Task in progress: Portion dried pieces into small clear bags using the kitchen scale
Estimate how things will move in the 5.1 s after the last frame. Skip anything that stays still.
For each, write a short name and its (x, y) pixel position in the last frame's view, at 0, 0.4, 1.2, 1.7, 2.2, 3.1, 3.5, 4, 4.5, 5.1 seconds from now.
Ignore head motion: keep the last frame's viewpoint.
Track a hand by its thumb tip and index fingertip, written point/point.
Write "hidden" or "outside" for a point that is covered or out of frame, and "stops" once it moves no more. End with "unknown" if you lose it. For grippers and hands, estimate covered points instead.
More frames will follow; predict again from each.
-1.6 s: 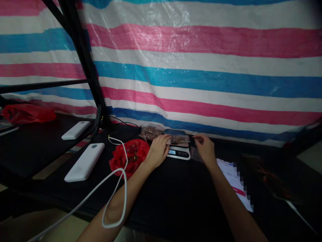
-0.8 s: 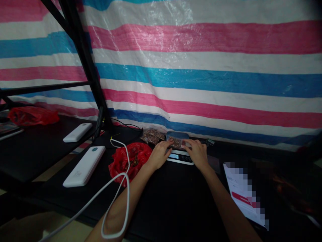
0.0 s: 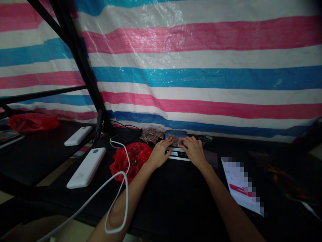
left hand: (172, 150)/(175, 141) (172, 150)/(174, 142) (170, 148)/(172, 141) (170, 149)/(174, 142) (169, 149)/(174, 143) (169, 150)/(173, 142) (168, 150)/(173, 143) (168, 146)/(170, 136) (165, 143)/(167, 138) (167, 145)/(170, 138)
right hand: (181, 144)/(180, 142) (181, 144)/(178, 142) (186, 143)/(183, 142) (182, 144)/(180, 142) (184, 143)/(182, 142) (186, 145)/(182, 142) (184, 146)/(181, 145) (199, 145)/(192, 142) (195, 145)/(193, 146) (189, 144)/(187, 144)

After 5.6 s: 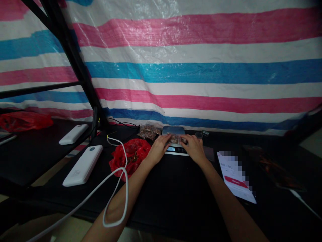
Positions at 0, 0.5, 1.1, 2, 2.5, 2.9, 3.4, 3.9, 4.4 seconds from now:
small clear zip bag of dried pieces: (175, 139) (177, 134) (180, 136) (181, 137) (180, 138) (179, 136) (175, 136) stops
left hand: (170, 144)/(172, 136) (171, 135)/(176, 133) (178, 138)/(180, 136) (180, 140)/(182, 137) (179, 140)/(182, 137) (175, 138)/(177, 133) (155, 132)/(159, 130) (154, 134)/(157, 134) (155, 135)/(158, 135)
right hand: (181, 141)/(179, 138) (183, 138)/(182, 135) (182, 139)/(182, 137) (182, 140)/(182, 138) (183, 140)/(182, 139) (190, 137)/(187, 136) (195, 136)/(192, 137) (193, 135)/(192, 137) (187, 144)/(189, 143)

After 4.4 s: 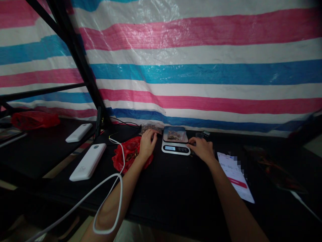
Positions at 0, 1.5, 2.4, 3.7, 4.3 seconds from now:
small clear zip bag of dried pieces: (175, 136) (164, 136) (167, 135) (166, 122) (170, 125)
left hand: (156, 134)/(159, 135) (167, 139)/(166, 130) (168, 144)/(170, 136) (161, 128)/(158, 126) (164, 131)/(161, 128)
right hand: (188, 144)/(189, 143) (167, 128)/(165, 129) (174, 135)/(175, 134) (193, 144)/(188, 142) (189, 153)/(184, 150)

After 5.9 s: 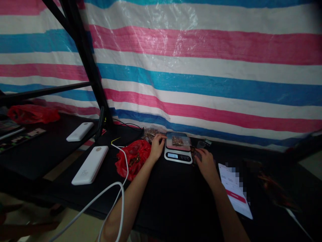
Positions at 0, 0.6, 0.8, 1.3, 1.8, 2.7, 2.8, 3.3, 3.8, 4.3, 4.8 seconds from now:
small clear zip bag of dried pieces: (178, 141) (178, 141) (178, 141) (185, 140) (185, 141) (181, 141) (180, 140) (179, 142) (178, 141) (178, 141) (180, 142)
left hand: (163, 139)/(168, 138) (164, 140)/(168, 139) (164, 140)/(168, 139) (188, 149)/(187, 133) (191, 149)/(189, 137) (186, 146)/(185, 134) (186, 144)/(184, 133) (173, 139)/(173, 133) (168, 142)/(171, 144) (169, 146)/(171, 148) (181, 147)/(180, 136)
right hand: (196, 156)/(195, 150) (193, 156)/(190, 149) (193, 156)/(189, 152) (194, 155)/(190, 156) (199, 147)/(196, 147) (189, 136)/(186, 137) (197, 135)/(191, 134) (194, 151)/(194, 145) (195, 151)/(193, 150) (195, 151)/(190, 146) (194, 150)/(191, 151)

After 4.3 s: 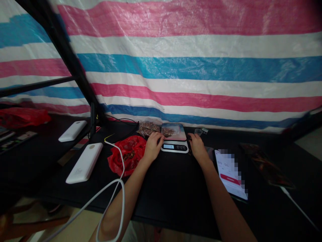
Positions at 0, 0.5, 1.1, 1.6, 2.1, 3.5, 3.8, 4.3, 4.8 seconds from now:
small clear zip bag of dried pieces: (172, 132) (175, 132) (180, 131) (177, 130) (172, 132) (177, 131) (176, 131) (172, 131) (173, 131)
left hand: (163, 137)/(166, 139) (176, 137)/(175, 126) (187, 135)/(187, 127) (178, 136)/(177, 123) (167, 135)/(165, 128) (182, 135)/(181, 125) (183, 133)/(183, 123) (179, 132)/(178, 124) (178, 132)/(178, 124)
right hand: (191, 140)/(187, 136) (190, 139)/(188, 140) (185, 124)/(186, 125) (192, 155)/(187, 145) (190, 152)/(189, 152) (193, 142)/(193, 141) (184, 125)/(181, 124) (198, 151)/(201, 148) (201, 151)/(200, 151)

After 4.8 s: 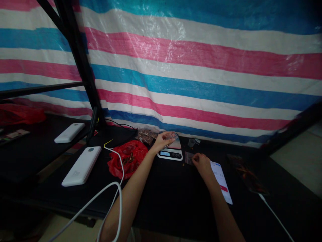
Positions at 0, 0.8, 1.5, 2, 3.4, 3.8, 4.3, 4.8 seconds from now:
left hand: (175, 140)/(175, 133) (177, 142)/(176, 134) (167, 136)/(166, 129) (162, 141)/(164, 141) (160, 140)/(159, 131) (162, 141)/(162, 133) (166, 143)/(168, 137) (179, 150)/(180, 138)
right hand: (194, 159)/(193, 160) (176, 135)/(173, 134) (187, 167)/(184, 163) (187, 162)/(187, 163) (183, 150)/(179, 144) (183, 151)/(181, 150) (185, 146)/(184, 144) (189, 142)/(188, 138)

